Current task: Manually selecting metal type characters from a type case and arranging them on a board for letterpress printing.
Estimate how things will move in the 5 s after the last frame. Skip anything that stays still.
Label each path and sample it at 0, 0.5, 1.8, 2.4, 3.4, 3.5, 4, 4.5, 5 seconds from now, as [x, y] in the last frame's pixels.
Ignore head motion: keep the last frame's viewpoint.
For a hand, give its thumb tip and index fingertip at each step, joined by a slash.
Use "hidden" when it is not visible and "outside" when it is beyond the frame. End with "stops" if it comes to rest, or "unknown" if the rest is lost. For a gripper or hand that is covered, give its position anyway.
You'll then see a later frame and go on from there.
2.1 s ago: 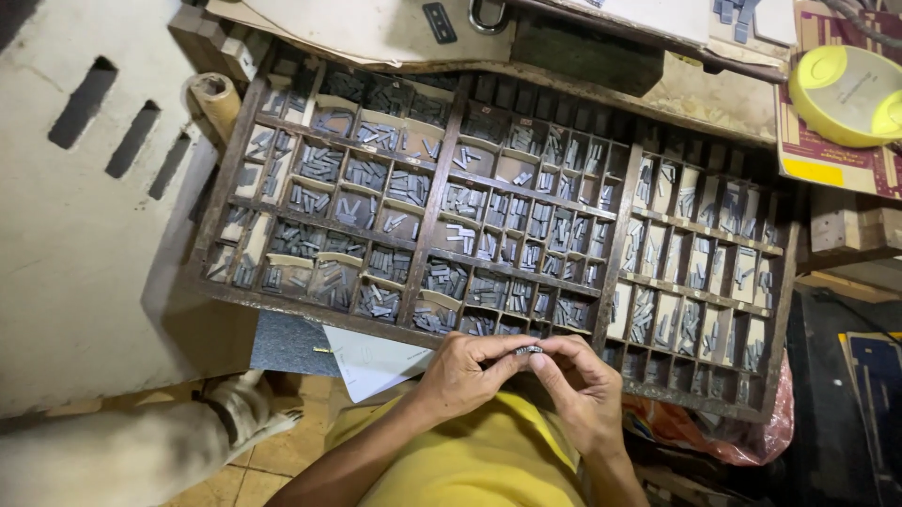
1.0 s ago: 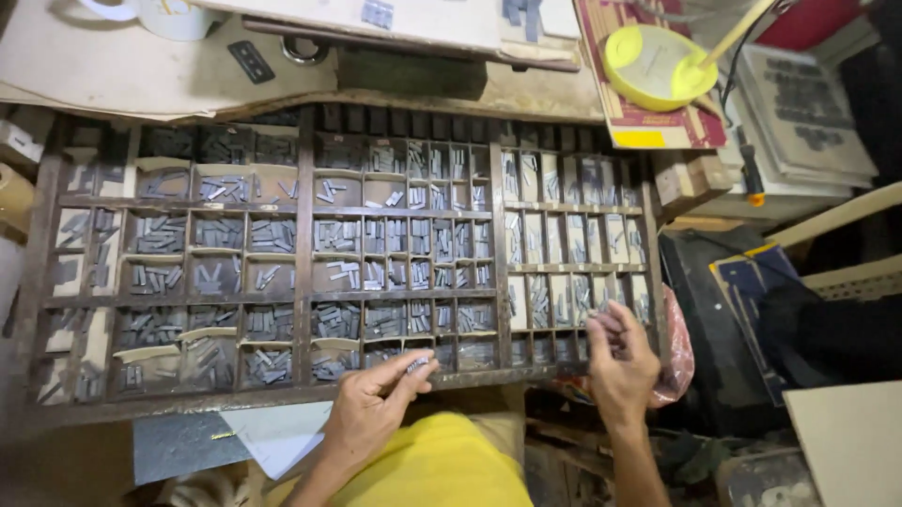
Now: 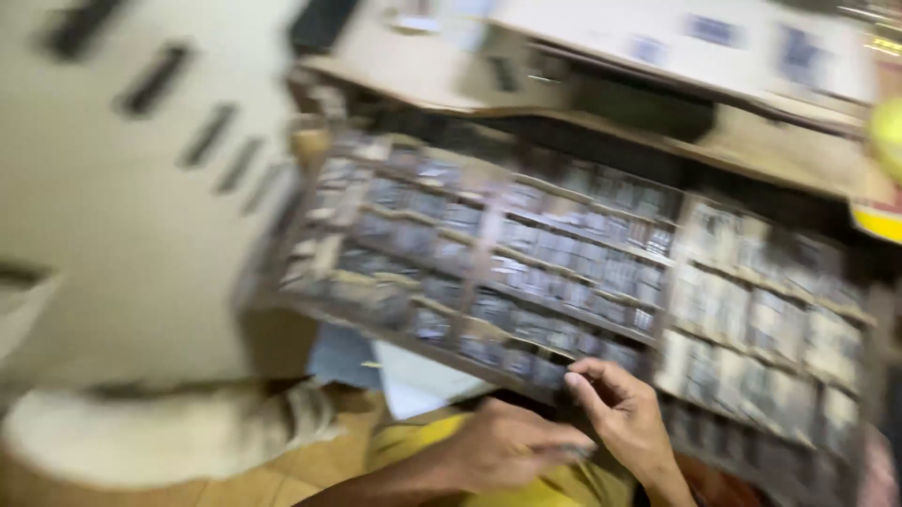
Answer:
short row of metal type: [578, 451] [535, 426] [505, 359] [512, 360] [506, 357] [504, 357] [543, 368] [573, 385] [569, 385]
left hand: [574, 452]/[587, 442] [535, 430]/[548, 403] [514, 365]/[524, 362] [517, 368]/[528, 355] [514, 364]/[525, 354] [514, 364]/[525, 356] [539, 378]/[553, 361] [569, 391]/[586, 372] [566, 391]/[584, 376]
right hand: [570, 381]/[568, 378] [429, 306]/[425, 288] [642, 353]/[636, 346] [602, 345]/[602, 327] [575, 334]/[604, 302] [571, 343]/[580, 327] [686, 379]/[688, 357] [581, 399]/[582, 377] [573, 399]/[575, 379]

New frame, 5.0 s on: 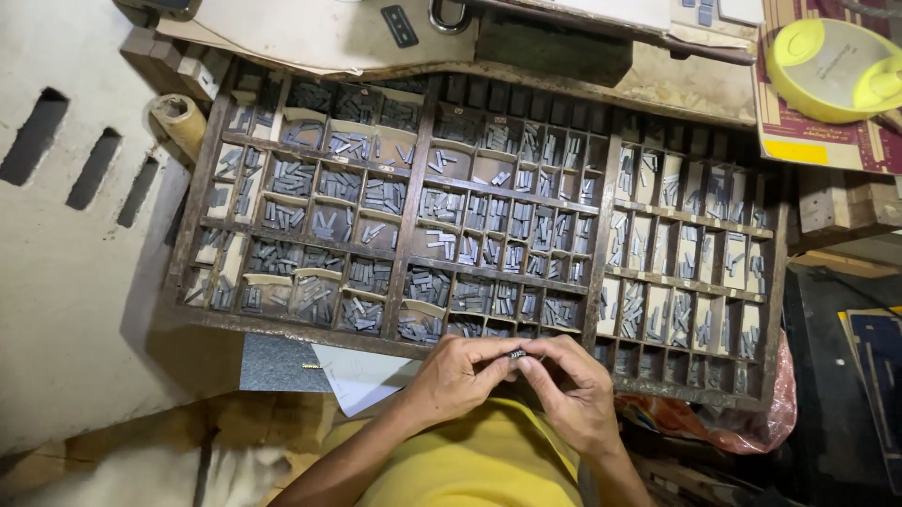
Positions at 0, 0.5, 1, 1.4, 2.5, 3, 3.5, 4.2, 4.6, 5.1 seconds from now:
short row of metal type: [517, 353] [494, 335] [479, 321] [488, 324] [541, 339] [548, 349] [547, 350] [521, 332] [537, 332] [530, 344]
left hand: [515, 360]/[531, 340] [505, 346]/[515, 333] [489, 328]/[496, 312] [498, 334]/[508, 321] [540, 347]/[555, 337] [549, 359]/[565, 335] [545, 359]/[563, 341] [531, 339]/[539, 326] [541, 341]/[553, 327] [530, 351]/[544, 327]
right hand: [523, 366]/[522, 346] [631, 321]/[622, 316] [732, 274]/[733, 266] [729, 349]/[740, 329] [696, 334]/[689, 339] [551, 364]/[551, 339] [550, 362]/[549, 340] [623, 260]/[627, 247] [726, 332]/[728, 321] [538, 350]/[535, 342]

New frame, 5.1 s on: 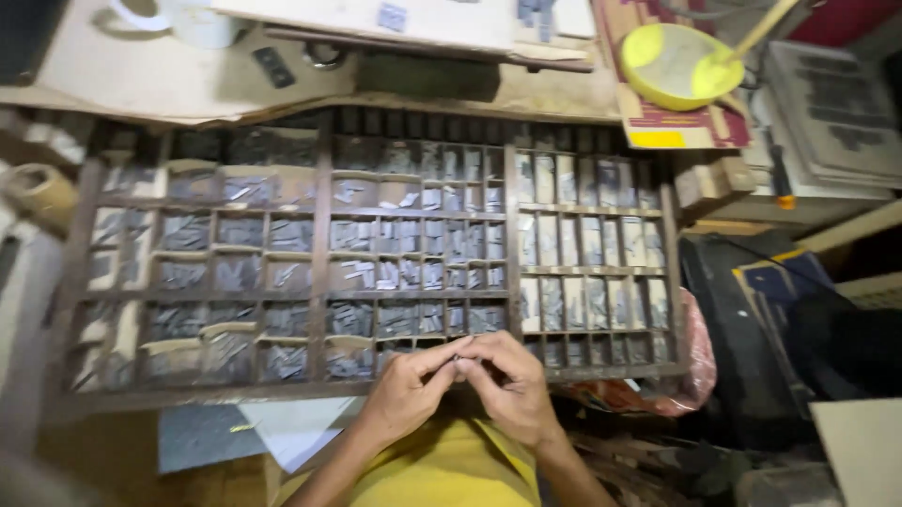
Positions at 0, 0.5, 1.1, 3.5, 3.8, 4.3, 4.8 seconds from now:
small block of metal type: [392, 18] [392, 18] hidden hidden [447, 358] [448, 369] [436, 361]
left hand: [459, 365]/[470, 338] [459, 355]/[471, 337] [451, 359]/[461, 334] [420, 328]/[415, 338] [440, 368]/[446, 344] [447, 379]/[454, 356] [442, 373]/[449, 359]
right hand: [463, 363]/[459, 355] [588, 316]/[590, 302] [456, 366]/[456, 339] [446, 338]/[448, 338] [456, 366]/[453, 346] [458, 381]/[454, 360] [485, 342]/[484, 339]

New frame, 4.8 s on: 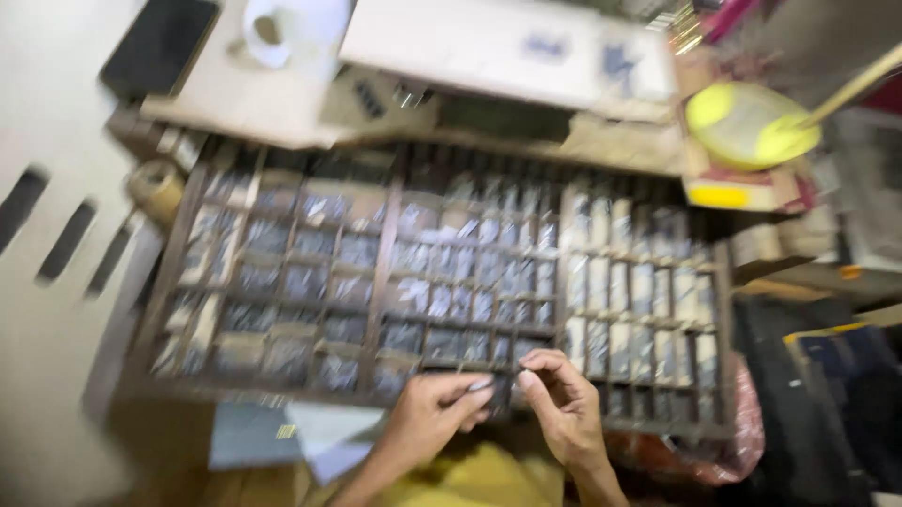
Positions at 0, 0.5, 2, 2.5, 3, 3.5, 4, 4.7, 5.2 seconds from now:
small block of metal type: [481, 384] [461, 378] [411, 374] [326, 343] [417, 356] [471, 391] [467, 384] [487, 390] [492, 403]
left hand: [488, 396]/[493, 383] [467, 388]/[474, 375] [410, 374]/[425, 360] [321, 339]/[344, 329] [410, 361]/[419, 339] [465, 399]/[479, 379] [472, 396]/[478, 378] [489, 401]/[500, 380] [494, 410]/[503, 388]
right hand: [530, 371]/[529, 368] [564, 262]/[563, 249] [352, 272]/[355, 278] [282, 200]/[281, 200] [432, 361]/[426, 346] [481, 397]/[478, 387] [626, 380]/[621, 374] [553, 354]/[545, 344] [502, 407]/[499, 399]

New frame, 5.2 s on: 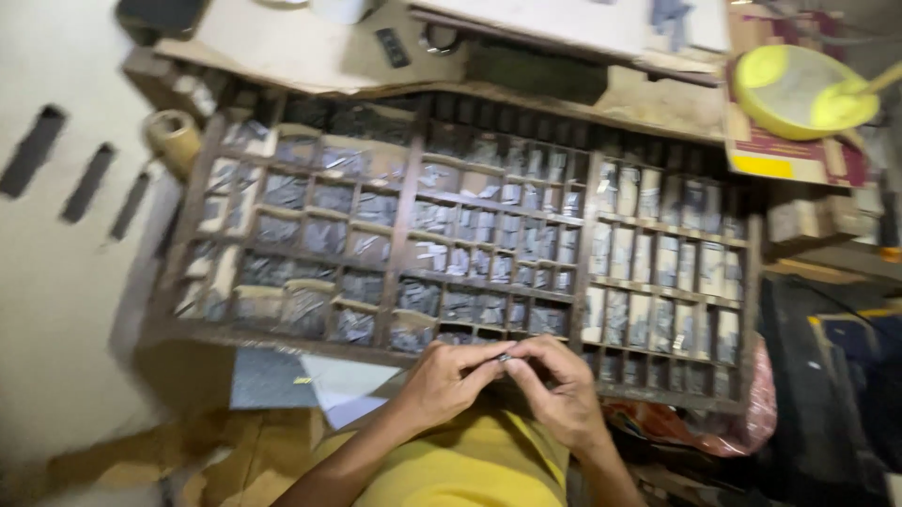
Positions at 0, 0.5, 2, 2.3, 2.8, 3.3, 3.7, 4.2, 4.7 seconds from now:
small block of metal type: [503, 358] [486, 343] hidden hidden hidden hidden hidden hidden hidden
wide block of metal type: outside outside outside outside outside outside [580, 3] [550, 18] [564, 16]
left hand: [505, 364]/[515, 344] [493, 354]/[503, 334] [409, 336]/[415, 317] [318, 316]/[298, 291] unknown
right hand: [513, 362]/[511, 354] [727, 287]/[727, 282] [601, 319]/[607, 311] [604, 317]/[611, 308] [637, 92]/[639, 76] [615, 10]/outside [601, 19]/[579, 1] [581, 27]/[571, 11] [692, 6]/outside

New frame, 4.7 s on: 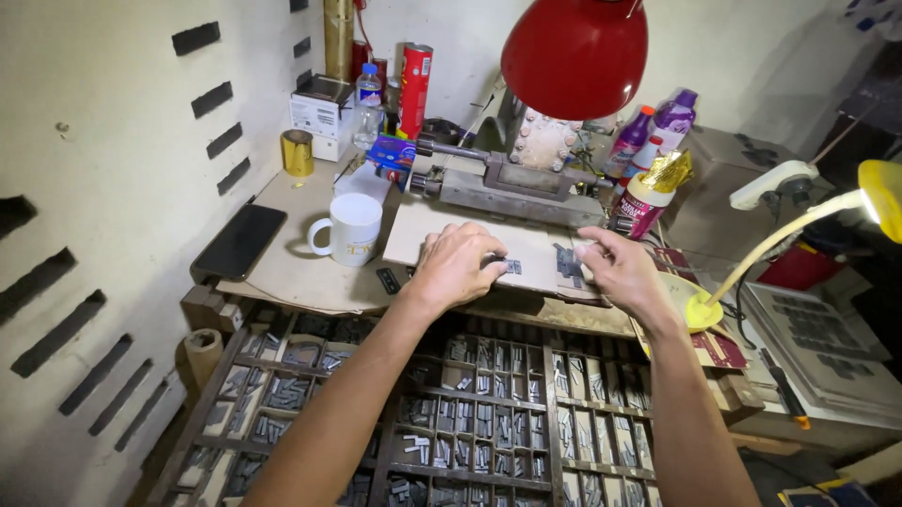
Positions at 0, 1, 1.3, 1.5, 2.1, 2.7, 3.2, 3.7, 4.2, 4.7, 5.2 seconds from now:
wide block of metal type: [506, 265] [498, 266] [491, 266] [489, 265] [492, 370] [496, 492] outside outside outside outside outside
left hand: [503, 268]/[504, 255] [470, 274]/[490, 258] [470, 277]/[490, 257] [469, 278]/[488, 256] [494, 303]/[496, 268] outside/[495, 486] outside outside outside outside outside
right hand: [581, 259]/[576, 238] [517, 272]/[507, 261] [504, 271]/[499, 258] [501, 278]/[501, 269] [519, 288]/[528, 267] [494, 504]/[500, 491] outside outside outside [656, 460]/[654, 455] [651, 449]/[653, 446]

